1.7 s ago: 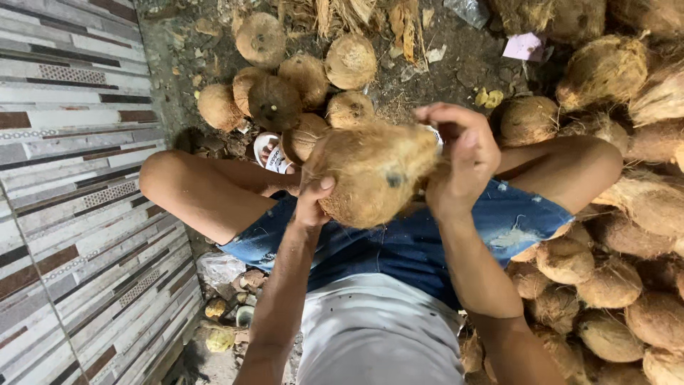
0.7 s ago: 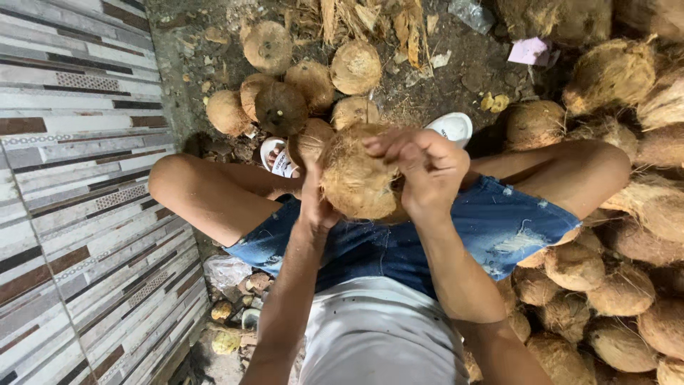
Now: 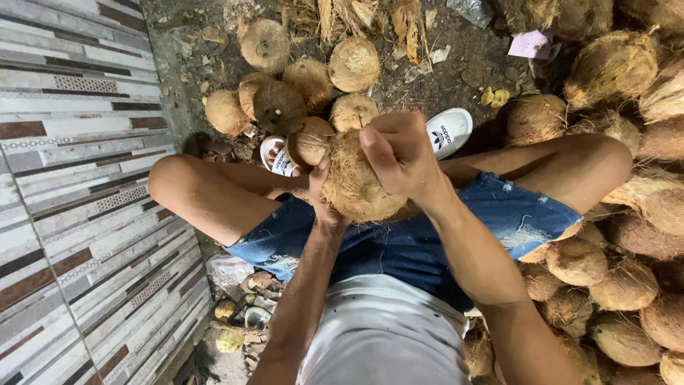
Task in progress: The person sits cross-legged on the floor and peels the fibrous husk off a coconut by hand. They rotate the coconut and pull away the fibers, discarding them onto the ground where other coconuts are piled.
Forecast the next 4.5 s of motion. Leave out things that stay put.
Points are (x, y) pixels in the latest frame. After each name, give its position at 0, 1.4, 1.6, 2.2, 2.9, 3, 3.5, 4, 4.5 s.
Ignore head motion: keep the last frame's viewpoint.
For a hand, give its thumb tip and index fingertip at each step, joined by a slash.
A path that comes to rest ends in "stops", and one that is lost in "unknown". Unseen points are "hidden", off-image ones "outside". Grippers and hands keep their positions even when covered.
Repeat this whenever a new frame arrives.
brown coconut with pointed husk tuft: (361, 180) (364, 186) (364, 185) (368, 194) (360, 176) (362, 169) (356, 173) (332, 176) (344, 178)
small scrap of husk fiber: hidden hidden hidden hidden hidden hidden (422, 95) (509, 63) (390, 75)
left hand: (344, 162)/(352, 138) (332, 157)/(355, 156) (336, 155)/(361, 148) (342, 165)/(363, 157) (315, 145)/(351, 143) (309, 167)/(324, 137) (336, 187)/(327, 152) (298, 182)/(311, 159) (314, 181)/(324, 165)
right hand: (369, 136)/(383, 175) (376, 157)/(387, 170) (377, 150)/(393, 170) (383, 166)/(375, 165) (384, 146)/(380, 166) (407, 134)/(398, 157) (421, 112)/(403, 148) (485, 72)/(472, 55) (385, 83)/(397, 80)

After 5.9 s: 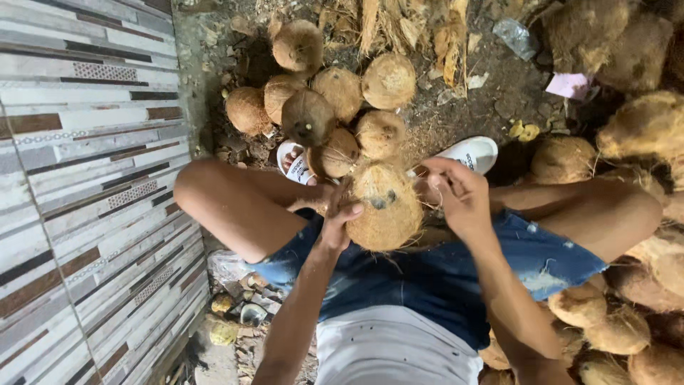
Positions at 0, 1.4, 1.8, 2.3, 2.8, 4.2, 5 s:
brown coconut with pointed husk tuft: (383, 207) (395, 233) (395, 228) (394, 236) (393, 236) (381, 235) (393, 235)
left hand: (365, 210)/(354, 181) (399, 236)/(368, 188) (396, 236)/(369, 191) (390, 239)/(366, 189) (381, 233)/(366, 188) (361, 227)/(358, 185) (375, 213)/(376, 183)
right hand: (430, 183)/(423, 164) (418, 209)/(421, 198) (429, 192)/(423, 200) (411, 218)/(425, 218) (413, 220)/(430, 225) (420, 230)/(425, 241) (432, 239)/(395, 211)

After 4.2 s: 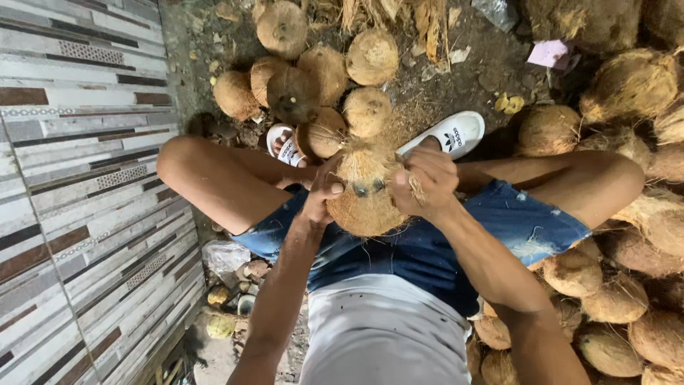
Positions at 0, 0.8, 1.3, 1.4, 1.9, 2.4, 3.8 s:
brown coconut with pointed husk tuft: (367, 194) (376, 186) (367, 195) (370, 186) (373, 185) (372, 181) (389, 166)
left hand: (347, 190)/(344, 152) (360, 172)/(361, 148) (356, 173)/(358, 147) (363, 174)/(367, 144) (353, 171)/(370, 145) (347, 155)/(367, 156) (348, 137)/(376, 142)
right hand: (401, 176)/(409, 192) (408, 169)/(372, 147) (424, 151)/(404, 177) (427, 154)/(403, 177) (418, 170)/(399, 189) (445, 168)/(412, 177) (476, 142)/(450, 119)

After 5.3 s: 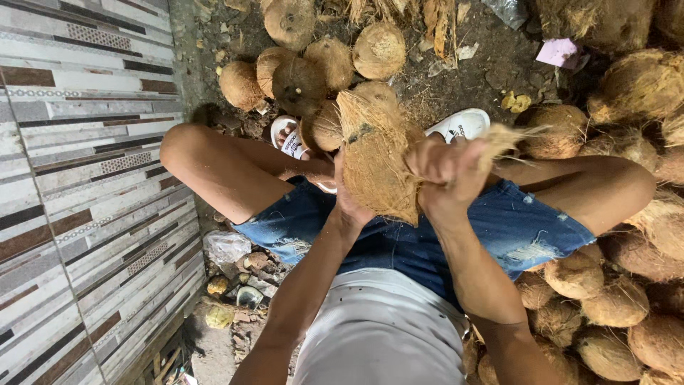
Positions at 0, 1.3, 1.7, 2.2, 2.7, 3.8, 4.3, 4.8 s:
brown coconut with pointed husk tuft: (382, 163) (391, 142) (399, 170) (410, 169) (413, 159) (408, 163) (401, 163) (412, 165)
long strip of husk fibers: (486, 148) (492, 158) (403, 228) (413, 169) (513, 189) (552, 130) (540, 132) (424, 142)
left hand: (342, 152)/(381, 142) (348, 123)/(376, 117) (386, 121)/(393, 132) (384, 134)/(398, 133) (379, 127)/(399, 124) (372, 127)/(396, 126) (368, 138)/(388, 132) (375, 141)/(400, 139)
right hand: (488, 149)/(448, 180) (478, 162)/(463, 171) (422, 196)/(402, 214) (434, 210)/(437, 171) (495, 189)/(457, 185) (531, 162)/(494, 160) (488, 157)/(475, 168) (466, 164)/(470, 139)

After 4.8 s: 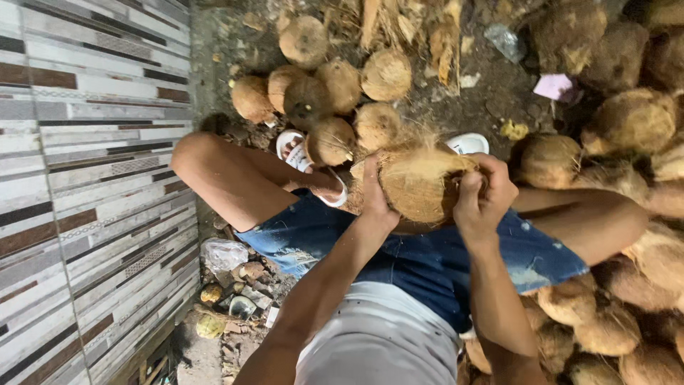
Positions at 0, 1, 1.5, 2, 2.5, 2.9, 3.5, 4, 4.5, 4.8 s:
brown coconut with pointed husk tuft: (417, 184) (404, 169) (362, 151) (343, 154) (335, 148) (339, 150) (359, 148) (350, 164) (321, 157) (331, 160)
long strip of husk fibers: (430, 163) (586, 144) (512, 109) (542, 119) (558, 176) (397, 203) (476, 162) (452, 149) (425, 123) (402, 123)
left hand: (382, 159)/(405, 158) (365, 158)/(393, 147) (313, 145)/(348, 126) (299, 142)/(323, 127) (293, 120)/(312, 119) (295, 120)/(313, 117) (311, 129)/(333, 119) (306, 136)/(316, 126) (280, 138)/(268, 128) (298, 134)/(281, 131)
right hand: (468, 186)/(472, 163) (533, 159)/(495, 181) (541, 131)/(531, 146) (595, 116)/(593, 103) (559, 119)/(516, 104) (407, 172)/(402, 163) (454, 146)/(455, 141) (439, 153)/(437, 178) (462, 136)/(455, 142) (439, 133)/(439, 137)

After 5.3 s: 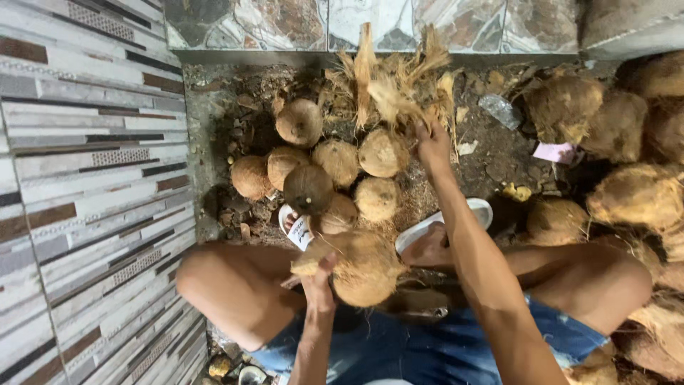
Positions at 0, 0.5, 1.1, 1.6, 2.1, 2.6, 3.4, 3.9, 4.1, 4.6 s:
brown coconut with pointed husk tuft: (361, 268) (350, 246) (354, 254) (371, 277) (417, 271) (395, 284) (406, 310) (393, 328) (399, 341) (395, 325)
long strip of husk fibers: (395, 102) (386, 83) stops
left hand: (338, 251)/(323, 240) (330, 253)/(326, 241) (337, 244)/(318, 234) (354, 276)/(330, 252) (364, 304)/(360, 253) (363, 301)/(343, 249) (342, 311)/(379, 272) (347, 290)/(366, 274) (358, 290)/(375, 276) (351, 291)/(363, 270)
right hand: (423, 128)/(420, 128) (382, 87)/(399, 66) (378, 159)/(390, 122) (399, 312)/(393, 238) (464, 322)/(434, 254) (440, 352)/(442, 288) (443, 313)/(440, 276) (485, 341)/(421, 302) (477, 351)/(418, 326) (448, 356)/(436, 311)

